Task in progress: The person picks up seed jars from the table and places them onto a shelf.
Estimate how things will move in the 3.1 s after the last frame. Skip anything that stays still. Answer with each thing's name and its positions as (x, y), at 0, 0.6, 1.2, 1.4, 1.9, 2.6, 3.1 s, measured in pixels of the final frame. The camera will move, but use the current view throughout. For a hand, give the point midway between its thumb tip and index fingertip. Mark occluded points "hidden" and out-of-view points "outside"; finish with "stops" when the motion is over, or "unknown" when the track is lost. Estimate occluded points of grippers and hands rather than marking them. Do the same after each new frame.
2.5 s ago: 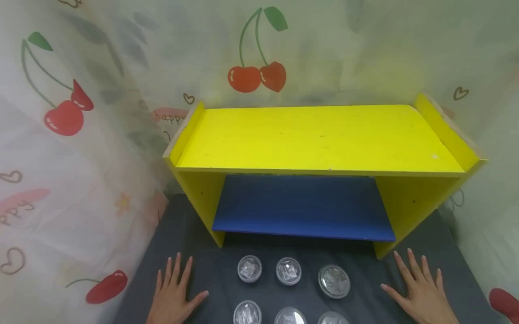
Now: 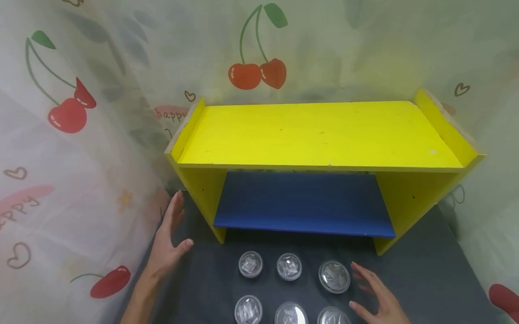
left hand: (190, 213) (184, 190) (173, 170) (172, 164) (171, 150) (179, 139) (182, 133)
right hand: (346, 277) (342, 291) (336, 304) (334, 307) (328, 308) (327, 310) (332, 305)

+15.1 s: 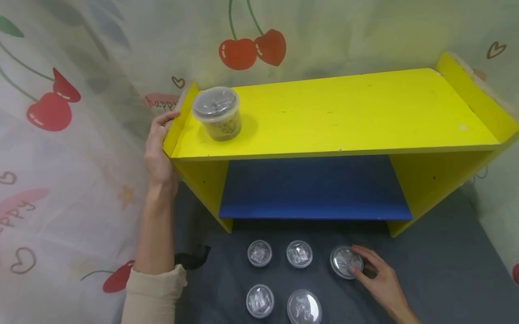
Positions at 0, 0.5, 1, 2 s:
clear lidded plastic seed jar: (345, 263) (345, 263) (346, 262) (352, 253)

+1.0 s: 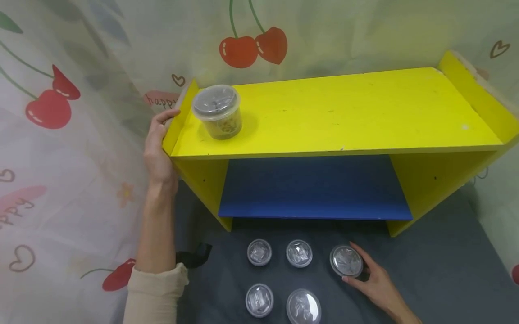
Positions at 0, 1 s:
clear lidded plastic seed jar: (346, 262) (352, 253)
right hand: (343, 255) (349, 246)

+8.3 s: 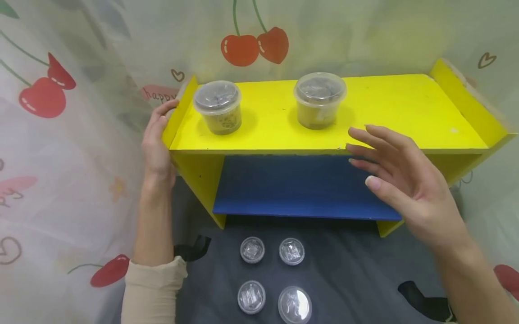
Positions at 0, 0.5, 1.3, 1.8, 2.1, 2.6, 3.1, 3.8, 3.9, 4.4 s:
clear lidded plastic seed jar: (294, 305) (294, 305) (294, 305) (294, 305) (294, 305) (294, 305) (294, 305) (293, 305) (294, 304) (297, 292)
right hand: (362, 158) (346, 204) (328, 262) (316, 279) (310, 282) (301, 291) (296, 295) (291, 296) (290, 295) (293, 283)

